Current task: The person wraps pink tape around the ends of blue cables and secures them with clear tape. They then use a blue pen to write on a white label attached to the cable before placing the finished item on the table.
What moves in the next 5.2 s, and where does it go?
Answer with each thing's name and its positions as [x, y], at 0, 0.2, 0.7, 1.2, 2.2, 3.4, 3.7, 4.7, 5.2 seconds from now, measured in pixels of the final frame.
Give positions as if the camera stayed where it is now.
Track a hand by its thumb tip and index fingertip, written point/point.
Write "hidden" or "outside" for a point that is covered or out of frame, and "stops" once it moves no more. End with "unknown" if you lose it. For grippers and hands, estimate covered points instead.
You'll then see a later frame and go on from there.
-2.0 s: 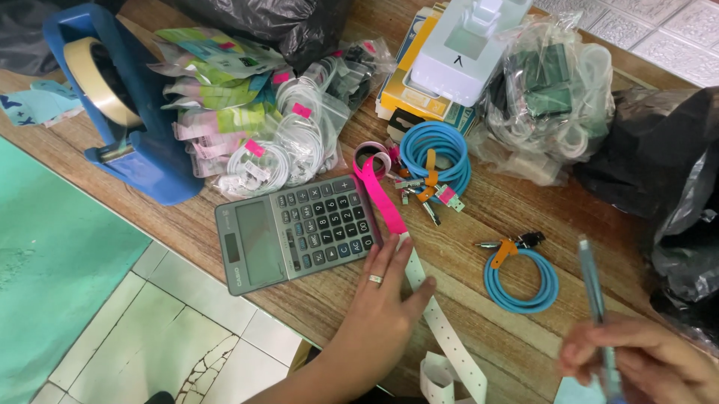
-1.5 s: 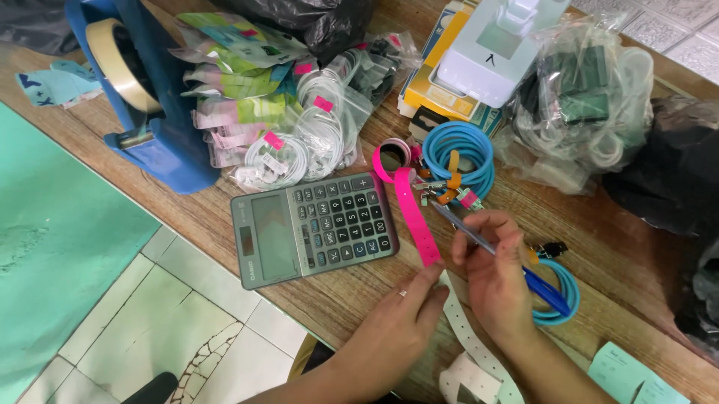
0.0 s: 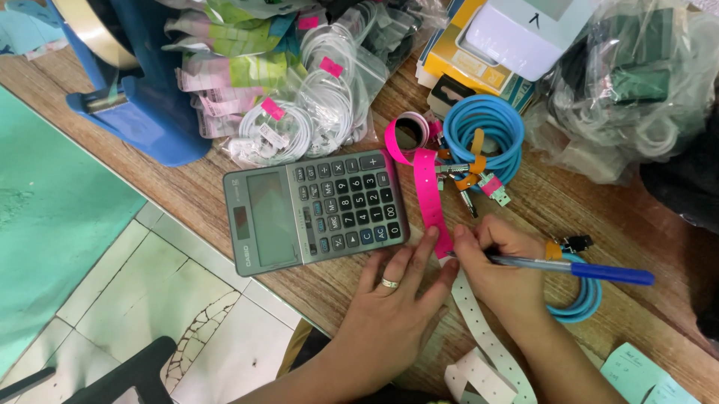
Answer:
blue ballpoint pen: [558, 267] [553, 267] [549, 269] [552, 269] [552, 255] [549, 260] [549, 260] [580, 255] [539, 322]
left hand: [440, 305]/[451, 258] [444, 306]/[452, 257] [443, 306]/[449, 261] [443, 306]/[448, 264] [439, 308]/[453, 268] [439, 307]/[453, 267] [440, 308]/[453, 267] [440, 311]/[457, 273] [434, 311]/[459, 274]
right hand: [460, 233]/[485, 261] [460, 233]/[483, 261] [457, 233]/[481, 260] [461, 234]/[485, 262] [463, 222]/[486, 249] [462, 229]/[485, 254] [463, 228]/[486, 253] [490, 208]/[509, 239] [454, 259]/[472, 258]

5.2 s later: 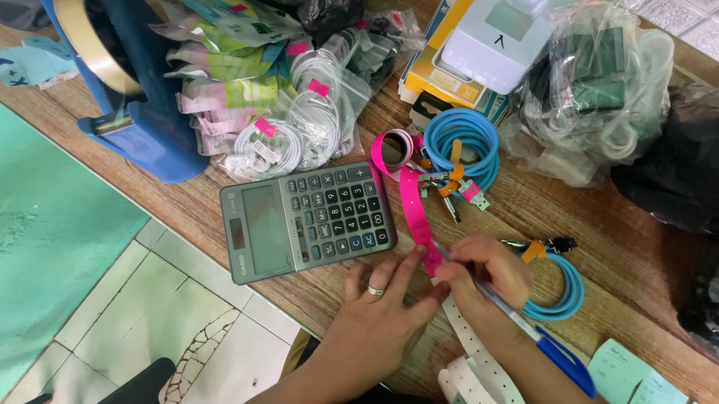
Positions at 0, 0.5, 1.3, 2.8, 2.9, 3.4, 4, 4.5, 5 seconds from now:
blue ballpoint pen: [517, 320] [543, 264] [472, 269] stops
pink label roll with white backing strip: [422, 236] [423, 238] [437, 226] [425, 231] [429, 222] [374, 168] stops
coiled blue cable with orange tie: [552, 284] [552, 284] [552, 284] [552, 284] [555, 288] [547, 247] [420, 221] [406, 223] [404, 224]
small pink label sticker: hidden hidden hidden [573, 263] [573, 257] [570, 217] [402, 191] [384, 189] [381, 190]
left hand: [421, 317]/[443, 279] [426, 316]/[442, 283] [433, 312]/[450, 260] [418, 236]/[407, 199] [421, 231]/[411, 194] [503, 252]/[508, 213] [395, 203]/[398, 183] [378, 213]/[386, 187] [379, 209]/[387, 192]
right hand: [437, 265]/[454, 263] [469, 222]/[464, 243] [477, 255]/[472, 241] [590, 278]/[593, 265] [587, 288]/[596, 258] [570, 258]/[602, 221] [418, 206]/[414, 193] [398, 209]/[400, 177] [398, 208]/[405, 163]

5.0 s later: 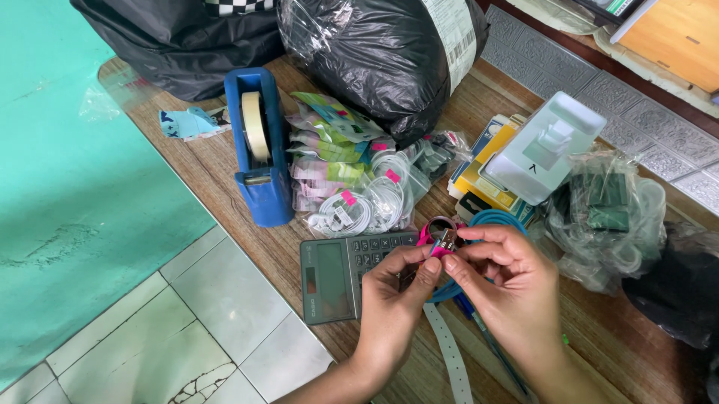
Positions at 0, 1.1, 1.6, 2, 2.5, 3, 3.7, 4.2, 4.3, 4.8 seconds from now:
coiled blue cable with orange tie: [449, 283] [437, 307] [411, 305] [346, 307] [324, 314] [321, 320] [317, 318] [348, 319] [356, 318] [363, 317]
small pink label sticker: [440, 252] [440, 291] [405, 273] [322, 285] [300, 296] [299, 300] [295, 296] [340, 287] [347, 283] [356, 284]
piece of clear tape: hidden hidden hidden hidden hidden [264, 186] [287, 231] [346, 287] [351, 287] [359, 283]
left hand: [438, 265]/[443, 254] [430, 286]/[429, 292] [396, 281]/[404, 283] [310, 295]/[321, 291] [289, 303]/[304, 300] [285, 309]/[301, 304] [278, 307]/[297, 302] [340, 308]/[347, 286] [346, 305]/[353, 283] [358, 309]/[360, 281]
right hand: [451, 268]/[461, 236] [442, 301]/[471, 289] [411, 288]/[419, 275] [274, 173]/[282, 174] [255, 164]/[269, 163] [271, 199]/[280, 209] [275, 208]/[277, 213] [360, 292]/[352, 289] [362, 301]/[345, 287] [368, 295]/[353, 259]

